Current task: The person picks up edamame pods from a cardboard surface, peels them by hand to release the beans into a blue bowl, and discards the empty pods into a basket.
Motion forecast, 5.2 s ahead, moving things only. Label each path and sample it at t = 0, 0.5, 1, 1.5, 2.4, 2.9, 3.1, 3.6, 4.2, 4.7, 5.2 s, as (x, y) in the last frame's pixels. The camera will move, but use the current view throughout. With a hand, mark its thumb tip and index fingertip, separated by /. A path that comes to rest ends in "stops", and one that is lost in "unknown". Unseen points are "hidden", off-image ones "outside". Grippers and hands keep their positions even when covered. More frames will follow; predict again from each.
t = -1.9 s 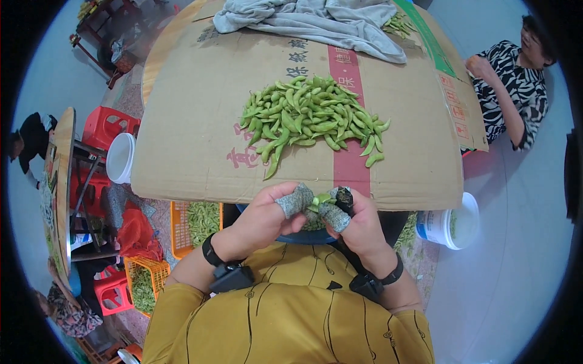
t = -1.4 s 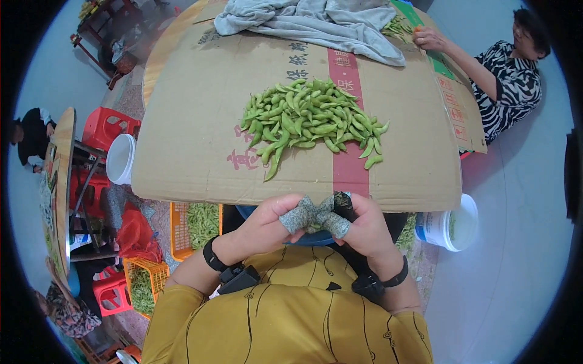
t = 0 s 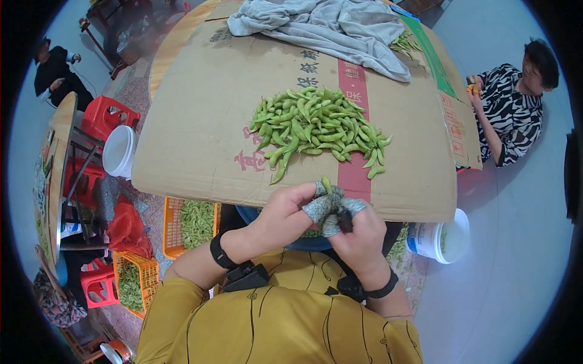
green edamame pod: (327, 187) (324, 200) (323, 217) (321, 210) (315, 207) (309, 204) (314, 206) (318, 206) (311, 215) (318, 213) (297, 231)
left hand: (324, 207)/(333, 204) (318, 217)/(331, 215) (320, 226)/(325, 222) (308, 220)/(310, 215) (312, 217)/(321, 204) (310, 213)/(319, 209) (305, 220)/(315, 219) (300, 222)/(305, 217) (309, 226)/(309, 222) (307, 227)/(309, 230) (279, 243)/(292, 231)
right hand: (329, 218)/(340, 205) (337, 229)/(327, 198) (338, 236)/(320, 211) (335, 234)/(322, 209) (322, 224)/(322, 216) (331, 229)/(333, 207) (334, 234)/(330, 205) (330, 235)/(321, 206) (331, 236)/(317, 210) (331, 234)/(323, 215) (324, 240)/(327, 225)

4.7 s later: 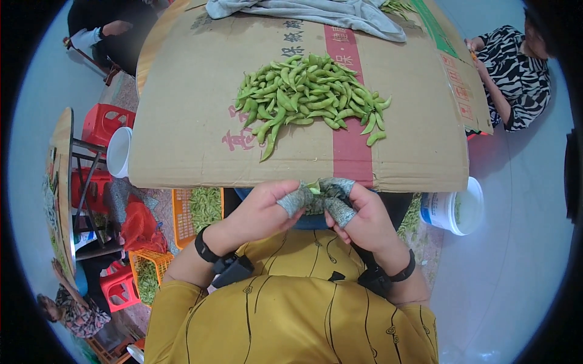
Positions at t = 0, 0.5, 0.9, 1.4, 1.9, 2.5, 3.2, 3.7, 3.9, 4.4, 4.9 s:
green edamame pod: (314, 188) (294, 210) hidden hidden hidden hidden hidden hidden hidden hidden hidden
green edamame pod: (375, 137) (375, 137) (376, 134) (323, 184) (310, 180) (311, 180) (314, 194) (312, 189) (316, 198) (307, 194) (307, 191)
left hand: (302, 205)/(306, 208) (275, 225)/(289, 210) (203, 223)/(201, 206) (309, 204)/(321, 193) (302, 195)/(308, 197) (300, 198)/(311, 190) (303, 213)/(298, 206) (301, 206)/(302, 198) (304, 209)/(311, 207) (291, 208)/(301, 202) (287, 211)/(303, 205)
right hand: (330, 211)/(319, 191) (324, 218)/(326, 201) (371, 144)/(384, 135) (333, 203)/(338, 183) (328, 212)/(319, 182) (330, 212)/(318, 177) (330, 212)/(312, 191) (330, 213)/(314, 187) (329, 214)/(321, 190) (329, 218)/(336, 205) (329, 215)/(332, 198)

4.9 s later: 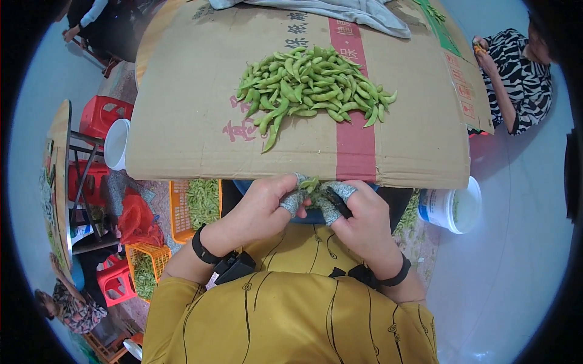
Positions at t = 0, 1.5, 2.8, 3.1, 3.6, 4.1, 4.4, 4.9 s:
green edamame pod: hidden hidden (315, 169) (316, 182) (314, 175) (315, 190) (307, 188) (307, 193)
left hand: (288, 205)/(304, 199) (264, 197)/(268, 186) (292, 187)/(297, 177) (300, 190)/(306, 196) (301, 190)/(302, 185) (289, 211)/(306, 204) (278, 204)/(288, 198) (291, 213)/(293, 195)
right hand: (331, 209)/(334, 193) (344, 122)/(345, 106) (328, 194)/(314, 165) (336, 204)/(311, 181) (331, 203)/(316, 172) (318, 206)/(328, 183) (327, 214)/(332, 196) (316, 217)/(317, 203)

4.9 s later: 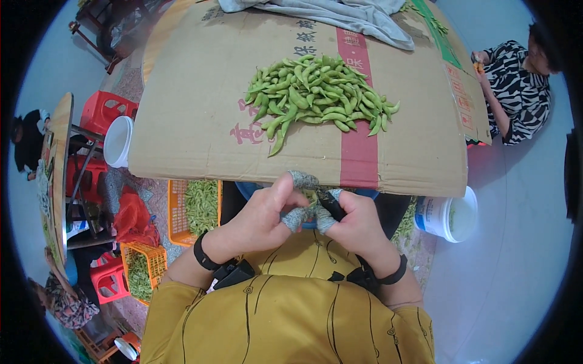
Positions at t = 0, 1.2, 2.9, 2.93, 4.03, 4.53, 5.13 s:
green edamame pod: hidden (318, 187) (318, 192) (317, 196) (313, 196) (309, 198) hidden
left hand: (294, 216)/(297, 198) (298, 181)/(307, 172) (310, 203)/(310, 197) (308, 203)/(313, 200) (302, 209)/(305, 183) (297, 212)/(308, 185) (191, 207)/(192, 194)
right hand: (319, 220)/(319, 206) (336, 197)/(333, 178) (339, 214)/(323, 186) (338, 217)/(322, 189) (327, 210)/(327, 193) (318, 217)/(320, 201) (320, 119)/(331, 112)

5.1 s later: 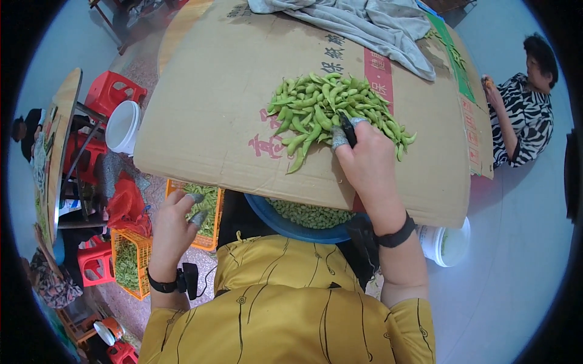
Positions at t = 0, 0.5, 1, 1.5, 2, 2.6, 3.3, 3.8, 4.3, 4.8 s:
green edamame pod: hidden (335, 180) (322, 196) (323, 206) (326, 218) (324, 209) (323, 206) (320, 222) (311, 231) hidden
left hand: (197, 211)/(200, 197) (329, 197)/(342, 192) (312, 212)/(321, 203) (304, 222)/(309, 214) (313, 232)/(320, 224) (313, 217)/(316, 222) (301, 218)/(309, 221) (305, 238)/(304, 235) (294, 243)/(295, 238) (229, 211)/(219, 205)
right hand: (340, 141)/(352, 136) (331, 216)/(341, 201) (333, 230)/(332, 210) (336, 231)/(325, 204) (336, 240)/(321, 215) (336, 231)/(326, 207) (331, 223)/(338, 207) (328, 233)/(327, 222) (323, 239)/(325, 226) (333, 142)/(335, 128)

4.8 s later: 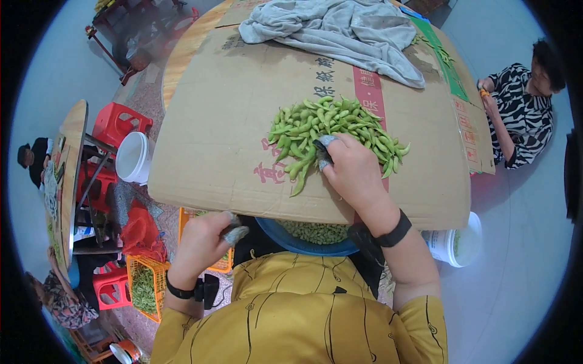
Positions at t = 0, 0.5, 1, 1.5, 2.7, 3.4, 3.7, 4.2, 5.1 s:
green edamame pod: hidden (331, 216) (323, 204) (327, 215) (323, 231) (325, 256) (316, 248) hidden hidden
long green edamame pod: (299, 185) (299, 185) (299, 185) (299, 185) (299, 185) (299, 185) (299, 185) (299, 185) (321, 215)
left hand: (239, 233)/(230, 228) (313, 228)/(324, 221) (315, 220)/(319, 211) (314, 227)/(316, 219) (305, 239)/(308, 236) (308, 268)/(308, 263) (301, 260)/(299, 252) (270, 205)/(271, 192) (307, 233)/(315, 222)
right hand: (330, 163)/(330, 149) (338, 230)/(338, 208) (341, 234)/(331, 211) (341, 235)/(323, 209) (332, 242)/(337, 224) (332, 259)/(329, 251) (327, 256)/(326, 242) (328, 249)/(326, 235) (337, 240)/(324, 217)

